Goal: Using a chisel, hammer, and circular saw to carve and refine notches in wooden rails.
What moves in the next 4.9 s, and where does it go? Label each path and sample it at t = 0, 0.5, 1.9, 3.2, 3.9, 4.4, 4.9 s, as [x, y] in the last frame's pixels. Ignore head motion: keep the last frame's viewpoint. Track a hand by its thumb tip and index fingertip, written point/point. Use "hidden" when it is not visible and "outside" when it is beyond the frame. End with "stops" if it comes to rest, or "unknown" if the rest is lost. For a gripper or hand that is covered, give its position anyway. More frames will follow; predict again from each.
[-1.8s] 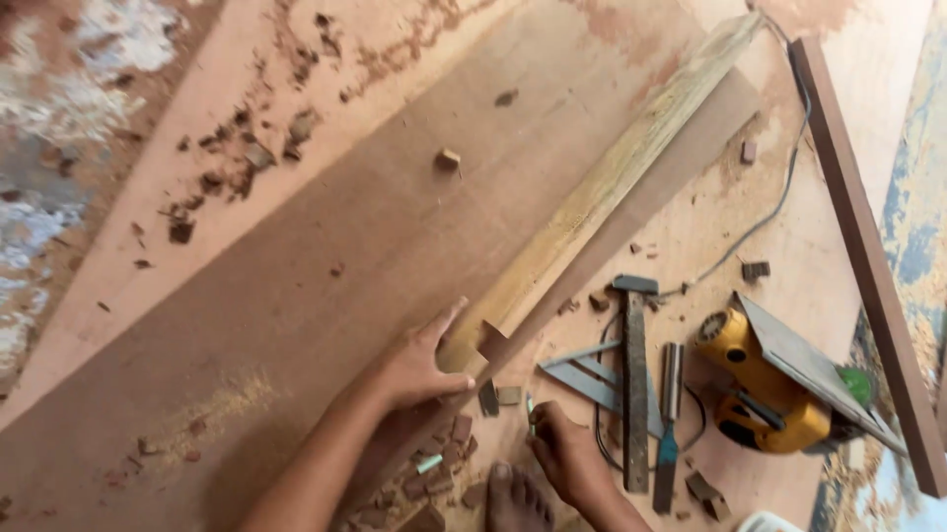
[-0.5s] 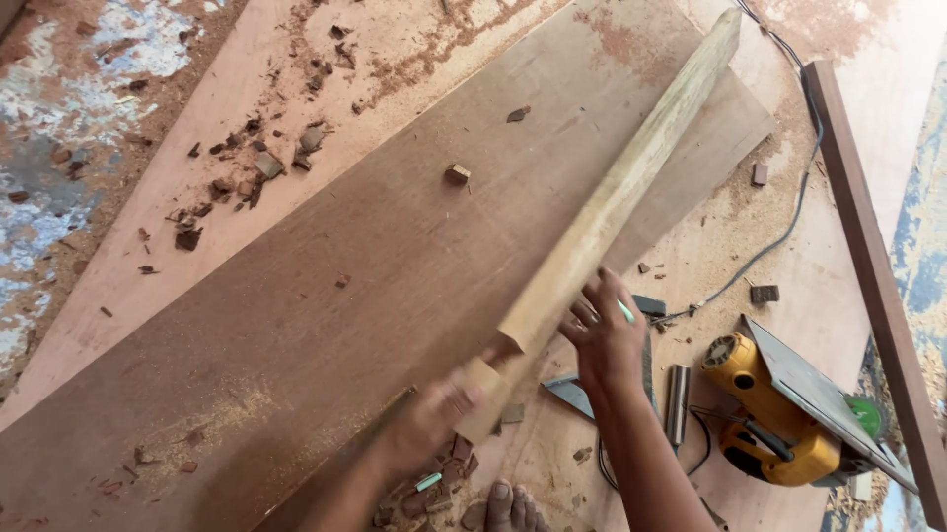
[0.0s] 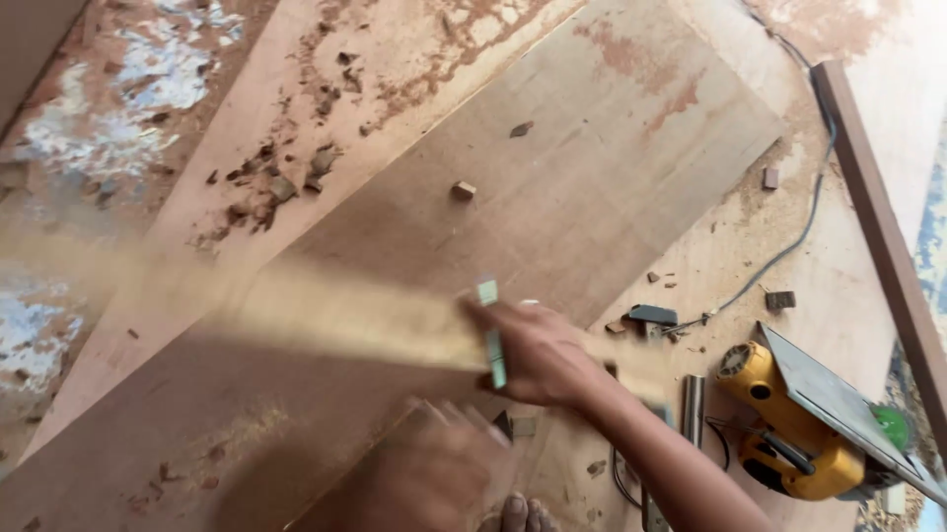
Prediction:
light notched wooden rail: [318, 310] [341, 402] [311, 449] [210, 392] [228, 422] stops
mint green pen: [493, 337] [529, 423] [521, 496] stops
metal triangular speed square: [625, 427] [625, 427] [571, 426] [524, 393] [327, 321] [340, 323] [336, 366]
yellow circular saw: [806, 424] [806, 424] [806, 424] [806, 424] [806, 424] [806, 424] outside
right hand: [484, 377]/[465, 293] [538, 450]/[509, 432] [641, 384]/[632, 359] [573, 371]/[569, 344] [597, 379]/[591, 364] unknown

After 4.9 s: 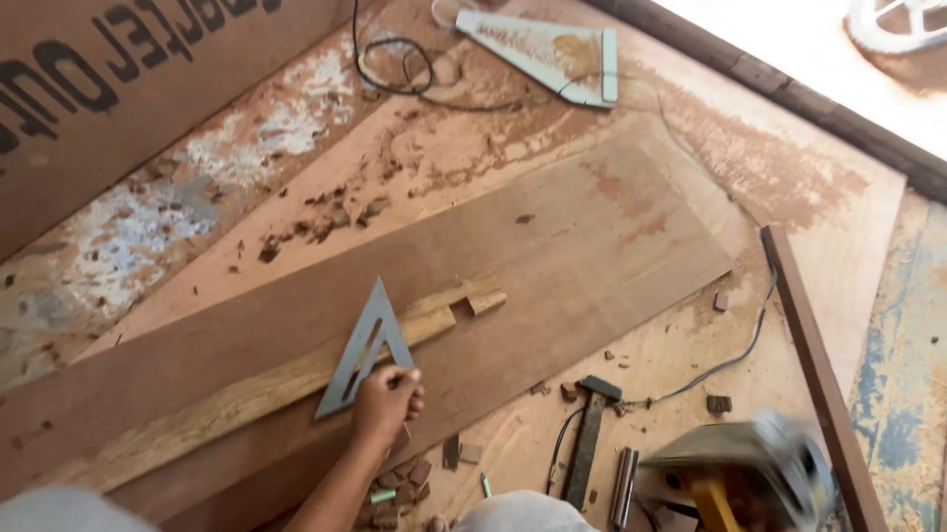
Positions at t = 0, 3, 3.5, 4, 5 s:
metal triangular speed square: [368, 352] [335, 386] [335, 386] [407, 366] [422, 320]
yellow circular saw: [732, 480] [395, 436] [379, 414] [391, 355] [410, 263]
left hand: [415, 370]/[419, 386] [458, 356]/[402, 397] [476, 427]/[387, 443] [426, 360]/[412, 310] [424, 367]/[407, 318]

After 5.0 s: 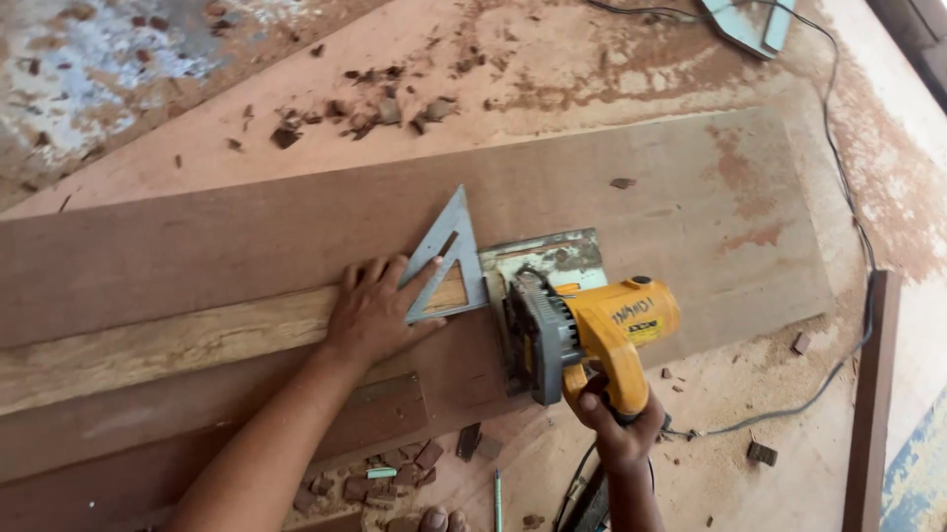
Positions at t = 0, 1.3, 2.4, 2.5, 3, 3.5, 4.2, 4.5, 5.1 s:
metal triangular speed square: [448, 266] [444, 266] [443, 266] [442, 264] [440, 265] [417, 270] [443, 272] stops
yellow circular saw: [577, 325] [565, 309] [560, 289] [560, 287] [556, 285] [640, 346] [581, 336] [574, 333] [573, 319]
left hand: [441, 326]/[434, 262] [439, 327]/[434, 263] [437, 327]/[432, 261] [437, 328]/[432, 262] [436, 328]/[428, 262] [409, 335]/[403, 267] [433, 334]/[426, 267] [437, 331]/[430, 265] [438, 328]/[431, 261]
right hand: [587, 395]/[597, 370] [592, 350]/[589, 355] [583, 323]/[581, 328] [583, 321]/[581, 328] [577, 315]/[576, 319] [677, 404]/[664, 400] [606, 384]/[608, 380] [598, 377]/[600, 376] [592, 362]/[591, 364]

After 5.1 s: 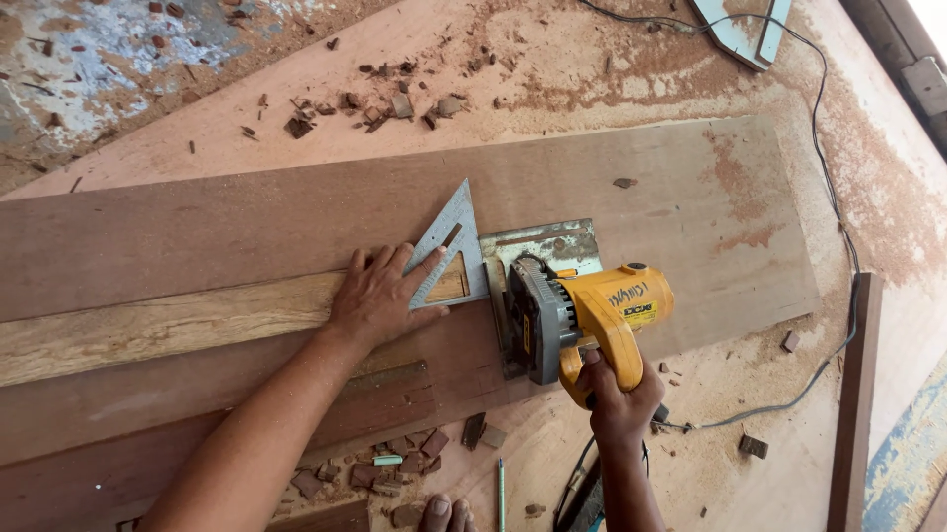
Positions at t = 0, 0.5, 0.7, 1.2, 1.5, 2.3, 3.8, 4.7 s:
metal triangular speed square: [453, 256] [456, 259] [457, 259] [457, 259] [458, 258] [459, 259] [386, 190] [405, 200]
yellow circular saw: [577, 310] [611, 317] [608, 318] [581, 316] [580, 313] [580, 295] [699, 319] [761, 288]
left hand: [444, 315]/[439, 250] [449, 318]/[442, 254] [451, 318]/[444, 253] [453, 319]/[447, 252] [454, 318]/[448, 252] [457, 318]/[451, 250] [386, 243]/[380, 176] [403, 368]/[413, 277]
right hand: [595, 352]/[593, 354] [636, 365]/[630, 363] [631, 367]/[629, 365] [604, 361]/[603, 360] [605, 358]/[606, 356] [598, 334]/[597, 334] [776, 381]/[753, 370] [706, 505]/[695, 501]

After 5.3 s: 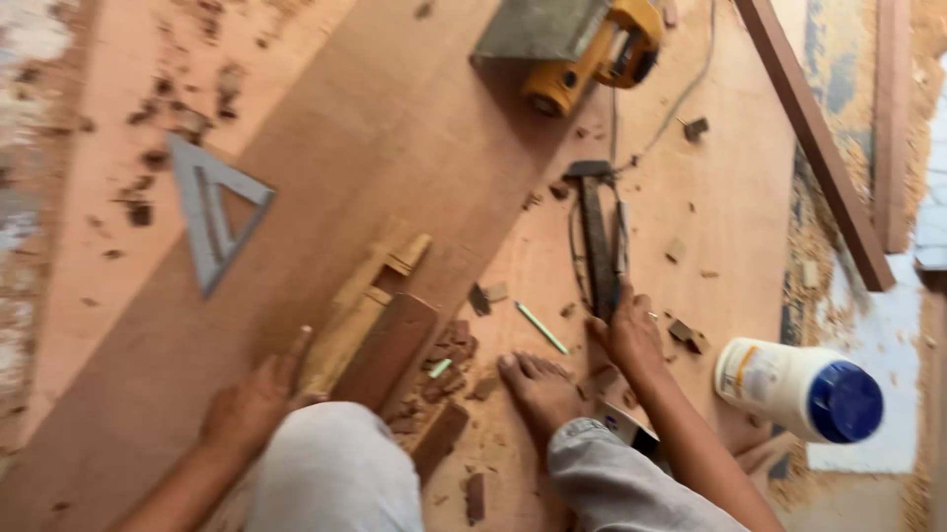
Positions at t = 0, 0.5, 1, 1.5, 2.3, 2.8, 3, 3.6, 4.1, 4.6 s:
wooden-handled hammer: [596, 244] [622, 234] [565, 293] [648, 400] [666, 334] [654, 211] [574, 180] [871, 465] outside [607, 401]
chisel with metal handle and teal neck: [621, 273] [621, 273] [621, 273] [621, 273] [642, 323] [530, 223] [387, 128] [535, 288] [540, 308] [555, 310]
left hand: [319, 402]/[303, 325] [313, 385]/[288, 334] outside/[322, 524] [272, 426]/[243, 376] [481, 170]/[459, 183] [474, 112]/[519, 108] [381, 94]/[421, 75] [561, 328]/[525, 280] [560, 342]/[526, 294] [564, 350]/[549, 325]
right hand: [592, 319]/[628, 277] [629, 292]/[644, 294] [597, 332]/[574, 337] [620, 490]/[620, 470] [661, 382]/[668, 358] [572, 313]/[581, 296] [518, 250]/[534, 243] [757, 402]/[810, 415] outside [589, 450]/[613, 458]

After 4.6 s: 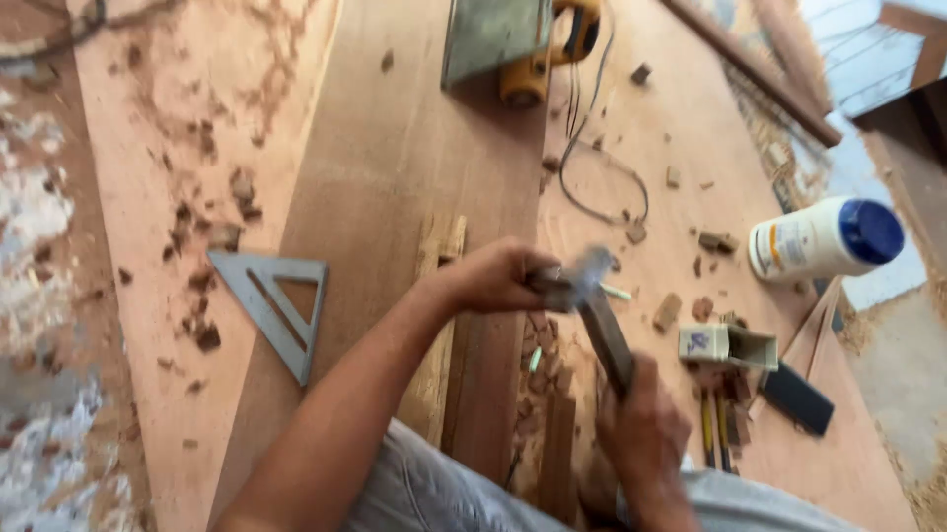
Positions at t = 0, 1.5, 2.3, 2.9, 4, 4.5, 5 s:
wooden-handled hammer: [610, 343] [578, 292] [694, 227] [776, 222] [799, 256] [591, 292] [745, 265]
chisel with metal handle and teal neck: [542, 279] [468, 252] [491, 223] [491, 232] [518, 235] [518, 244] [445, 193]
left hand: [562, 311]/[540, 300] [502, 245]/[494, 260] [533, 226]/[486, 242] [535, 234]/[484, 244] [554, 258]/[500, 249] [549, 265]/[516, 253] [492, 193]/[449, 216]
right hand: [619, 386]/[640, 382] [615, 299]/[613, 288] [634, 269]/[663, 262] [676, 256]/[706, 252] [696, 267]/[728, 273] [609, 302]/[620, 298] [654, 278]/[682, 278]

